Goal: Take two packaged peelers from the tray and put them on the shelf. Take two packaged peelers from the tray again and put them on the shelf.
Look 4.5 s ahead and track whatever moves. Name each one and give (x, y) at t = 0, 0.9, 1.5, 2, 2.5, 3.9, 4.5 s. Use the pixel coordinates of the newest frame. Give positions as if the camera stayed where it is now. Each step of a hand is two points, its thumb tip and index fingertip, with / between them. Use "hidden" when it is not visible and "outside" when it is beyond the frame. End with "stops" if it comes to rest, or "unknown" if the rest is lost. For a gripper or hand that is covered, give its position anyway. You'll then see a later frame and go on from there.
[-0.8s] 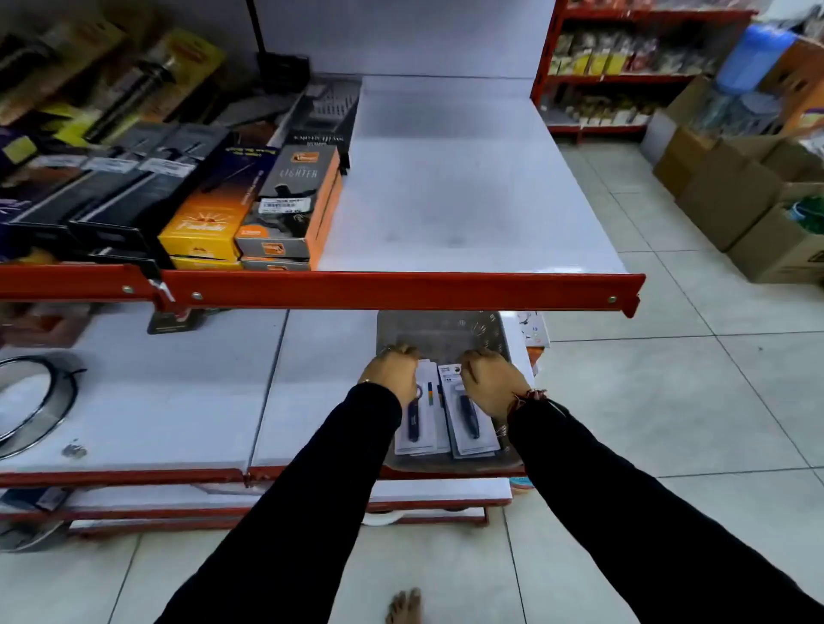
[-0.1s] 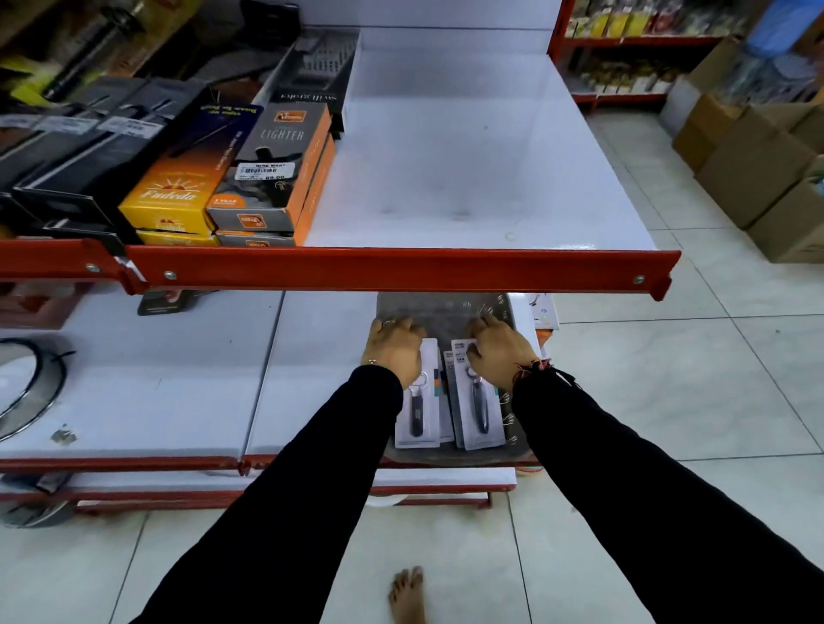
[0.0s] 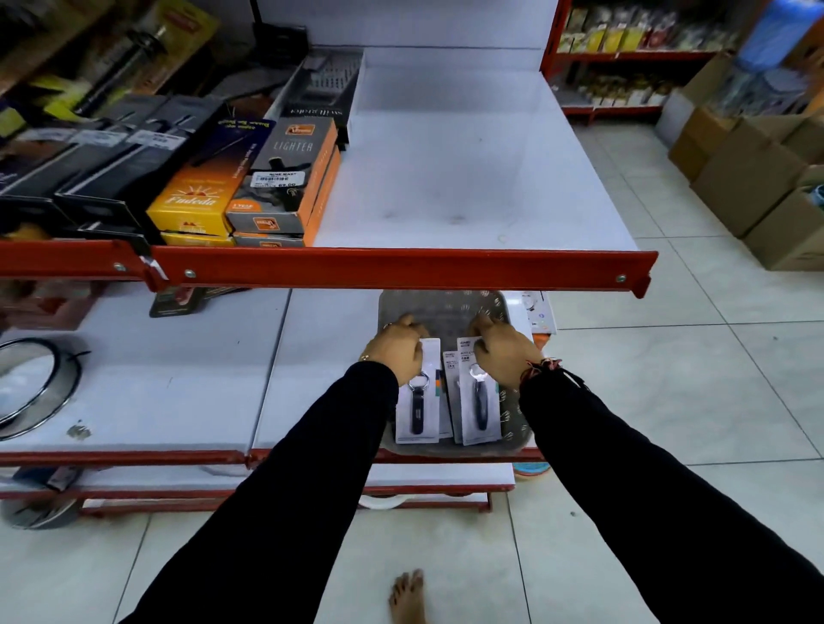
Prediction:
packaged peeler with flat dark handle: (417, 392) (414, 291) (382, 175) (390, 221) hidden (392, 208) (392, 208)
packaged peeler with rounded dark handle: (478, 392) (536, 266) (456, 172) (457, 221) (464, 214) stops
left hand: (413, 344)/(420, 339) (378, 154)/(405, 137) (363, 95)/(381, 93) (386, 166)/(389, 158) (426, 172)/(420, 177) (419, 358)/(420, 340) (416, 349)/(425, 335)
right hand: (483, 342)/(477, 330) (572, 162)/(545, 107) (467, 95)/(447, 87) (455, 170)/(446, 154) (494, 174)/(481, 167) (466, 365)/(467, 351) (494, 354)/(480, 339)

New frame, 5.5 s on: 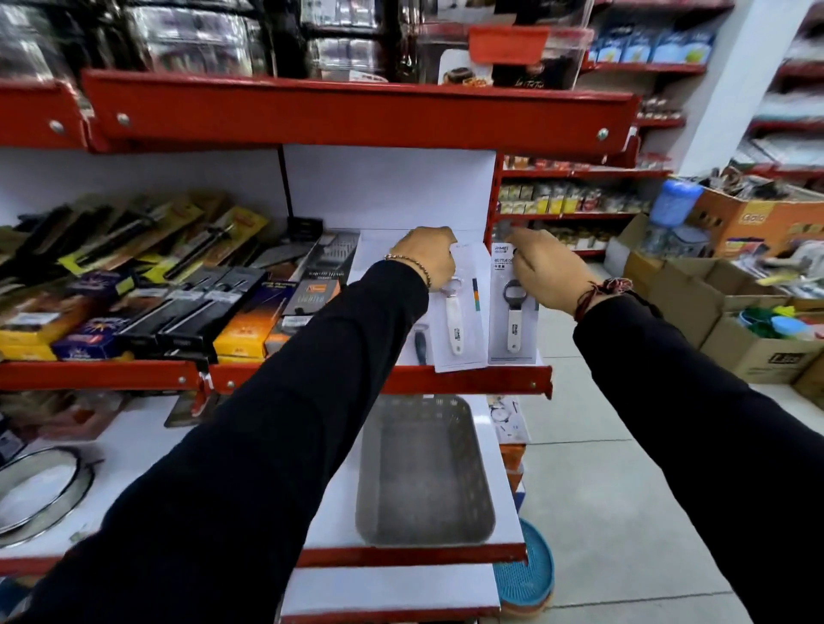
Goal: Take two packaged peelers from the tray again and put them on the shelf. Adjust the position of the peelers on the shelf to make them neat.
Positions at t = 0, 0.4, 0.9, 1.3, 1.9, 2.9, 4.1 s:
packaged peeler with rounded dark handle: (420, 342) (420, 342) (420, 342) (420, 342) (410, 341) hidden (453, 324)
packaged peeler with rounded white handle: (456, 310) (467, 320) (466, 339) (466, 339) hidden (472, 339) (481, 340)
packaged peeler with flat white handle: (514, 306) (513, 324) (503, 341) (503, 341) hidden (505, 340) (506, 344)
left hand: (438, 258)/(445, 246) (455, 288)/(456, 283) (455, 309)/(459, 298) (401, 315)/(406, 296) (372, 355)/(375, 329) (485, 355)/(473, 329) (467, 342)/(462, 325)
right hand: (523, 252)/(515, 259) (512, 288)/(502, 292) (500, 304)/(490, 293) (475, 306)/(468, 294) (419, 352)/(411, 331) (513, 353)/(496, 332) (511, 346)/(491, 330)

